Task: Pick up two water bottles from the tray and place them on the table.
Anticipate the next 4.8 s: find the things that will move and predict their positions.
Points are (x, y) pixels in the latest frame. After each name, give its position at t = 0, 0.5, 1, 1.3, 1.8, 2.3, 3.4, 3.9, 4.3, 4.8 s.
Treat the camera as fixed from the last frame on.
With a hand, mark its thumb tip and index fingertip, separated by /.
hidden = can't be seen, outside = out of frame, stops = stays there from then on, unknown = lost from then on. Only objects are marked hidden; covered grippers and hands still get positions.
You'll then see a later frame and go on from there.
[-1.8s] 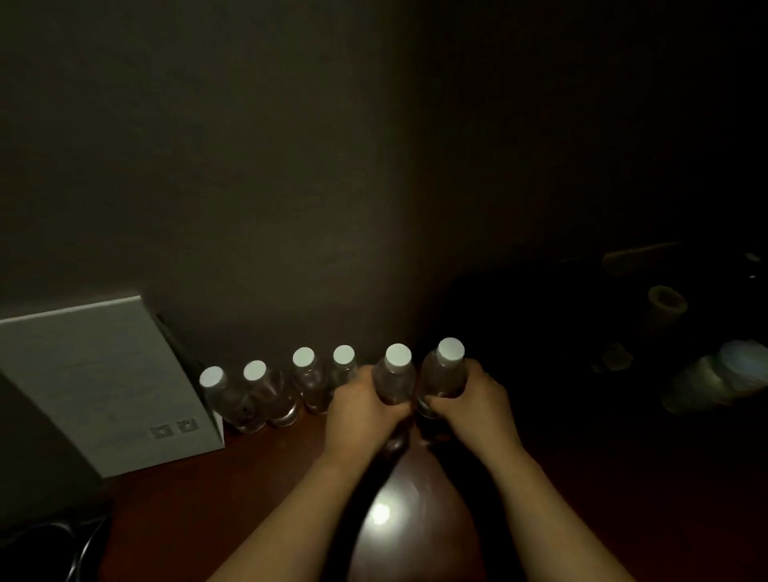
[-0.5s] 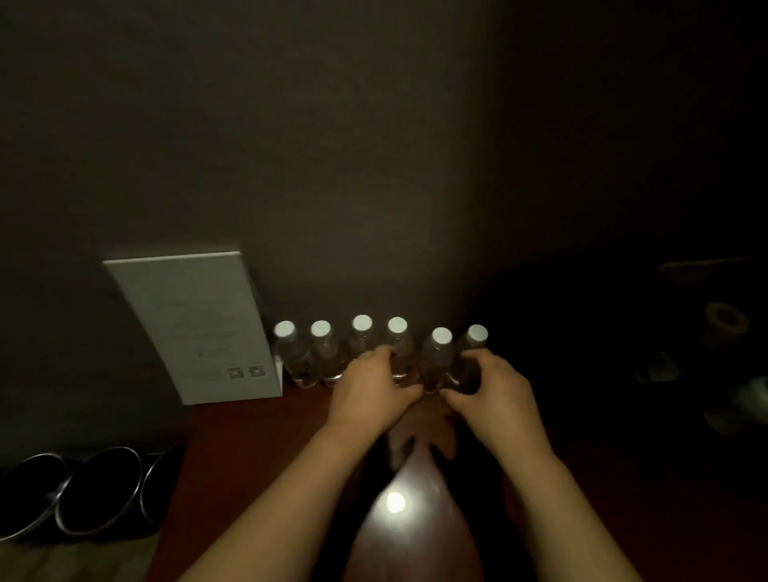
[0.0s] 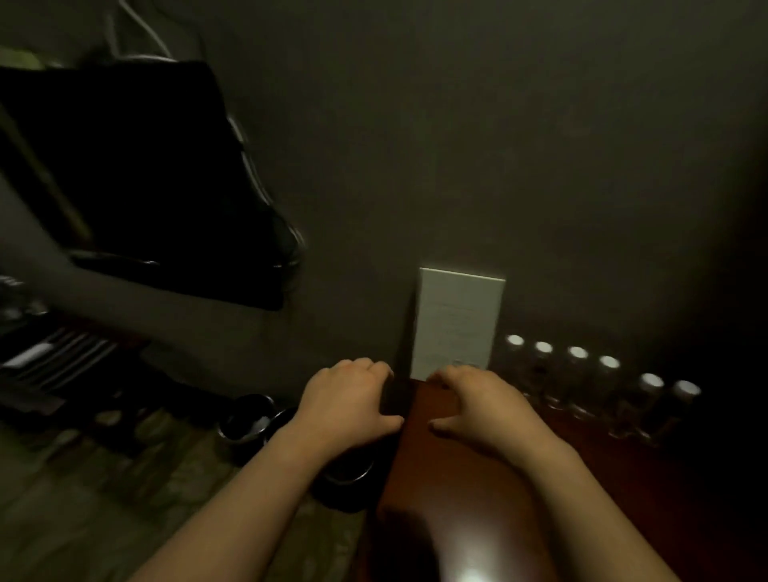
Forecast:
left hand: (410, 415)/(398, 366) outside outside outside outside outside outside outside outside outside
right hand: (426, 422)/(423, 374) outside outside outside outside outside outside outside outside outside

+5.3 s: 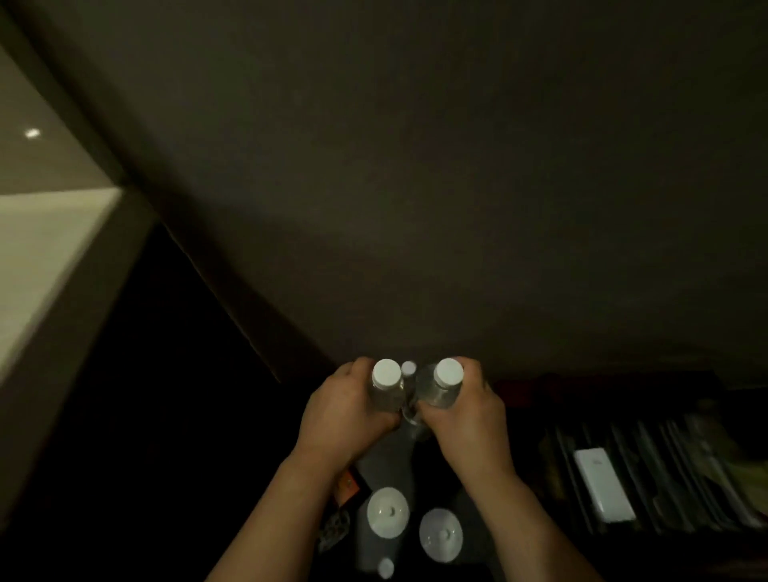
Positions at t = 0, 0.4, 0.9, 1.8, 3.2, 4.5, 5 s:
clear water bottle with white cap: (386, 394) (654, 401) hidden hidden hidden outside outside
clear water bottle with white cap: (437, 390) outside hidden hidden hidden outside outside
left hand: (400, 412)/(382, 379) (726, 458)/(685, 368) unknown
right hand: (415, 391)/(444, 368) outside unknown

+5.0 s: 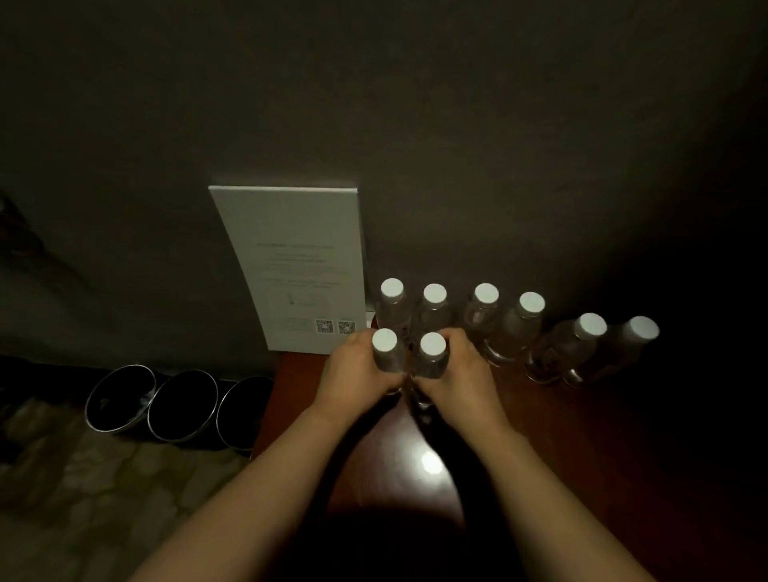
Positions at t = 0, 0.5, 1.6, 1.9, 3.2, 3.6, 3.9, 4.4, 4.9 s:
left hand: (404, 374)/(388, 357) (409, 379)/(388, 337) unknown
right hand: (411, 370)/(430, 344) (401, 377)/(427, 321) unknown

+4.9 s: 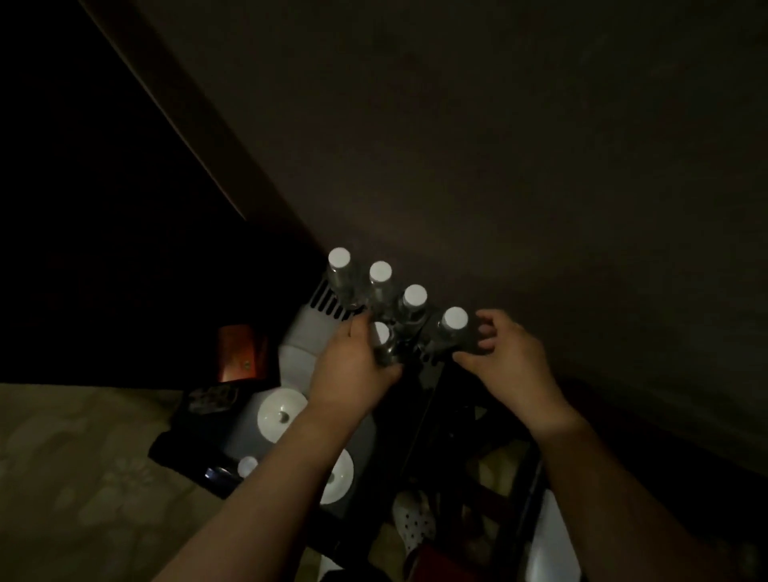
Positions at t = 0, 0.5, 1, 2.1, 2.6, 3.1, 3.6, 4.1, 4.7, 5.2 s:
clear water bottle with white cap: (385, 344) (385, 345) (456, 341) hidden hidden hidden hidden hidden hidden hidden
clear water bottle with white cap: (444, 337) (448, 331) (576, 370) hidden hidden hidden hidden hidden hidden hidden
left hand: (404, 366)/(377, 318) (400, 355)/(385, 330) (494, 392)/(467, 302) unknown
right hand: (454, 360)/(474, 316) (426, 346)/(450, 313) (537, 403)/(607, 328) unknown

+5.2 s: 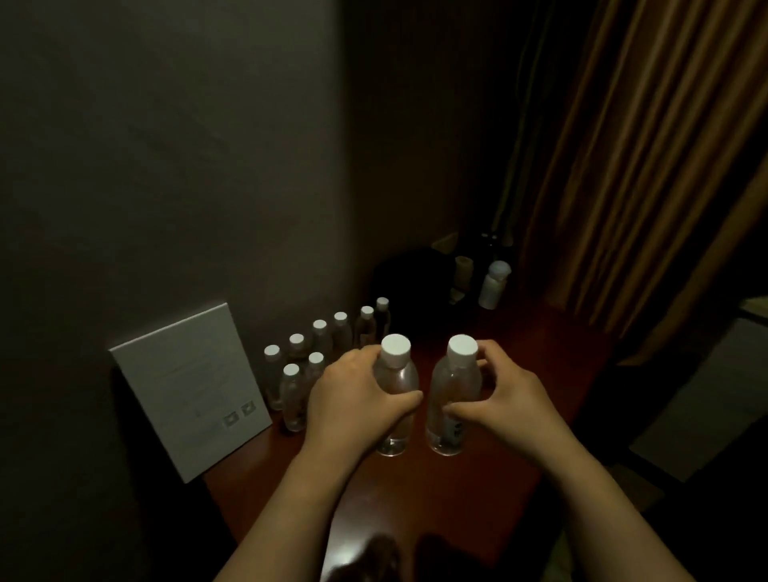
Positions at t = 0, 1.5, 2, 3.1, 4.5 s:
clear water bottle with white cap: (394, 396) (347, 359) (362, 336) hidden hidden
clear water bottle with white cap: (454, 396) (364, 351) (373, 322) hidden hidden
left hand: (424, 391)/(395, 364) (361, 359)/(333, 347) (353, 335)/(326, 319) unknown
right hand: (444, 412)/(455, 352) (364, 364)/(355, 339) (362, 339)/(347, 308) unknown

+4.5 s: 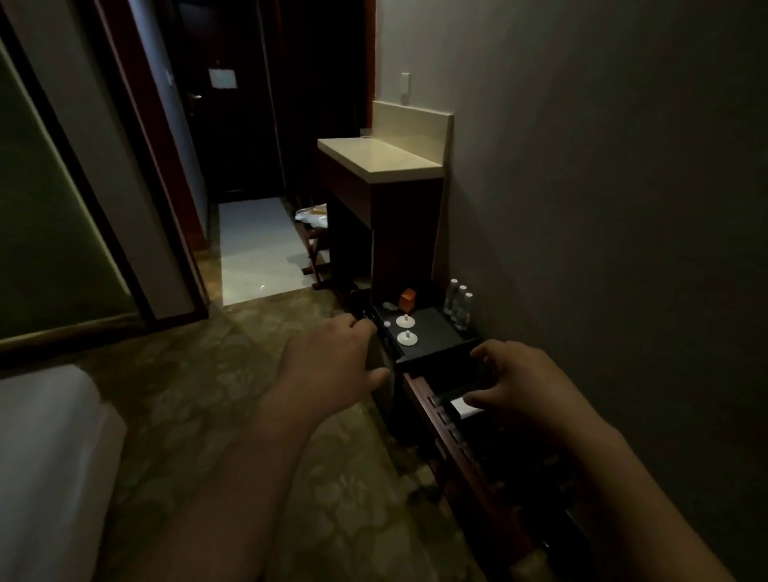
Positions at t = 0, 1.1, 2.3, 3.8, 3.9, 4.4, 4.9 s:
clear water bottle with white cap: (451, 298) (451, 298) (450, 296) (482, 193) (486, 205) (540, 353) hidden
clear water bottle with white cap: (464, 312) (464, 312) (466, 310) (476, 217) (472, 233) (463, 444) hidden
left hand: (393, 364)/(377, 322) (425, 211)/(427, 196) (447, 301)/(454, 293) (472, 196)/(493, 187) (474, 209)/(498, 198) (508, 363)/(553, 349) unknown
right hand: (465, 398)/(467, 352) (449, 233)/(465, 224) (455, 311)/(470, 309) (469, 215)/(493, 208) (465, 229)/(489, 226) (467, 414)/(505, 454) unknown

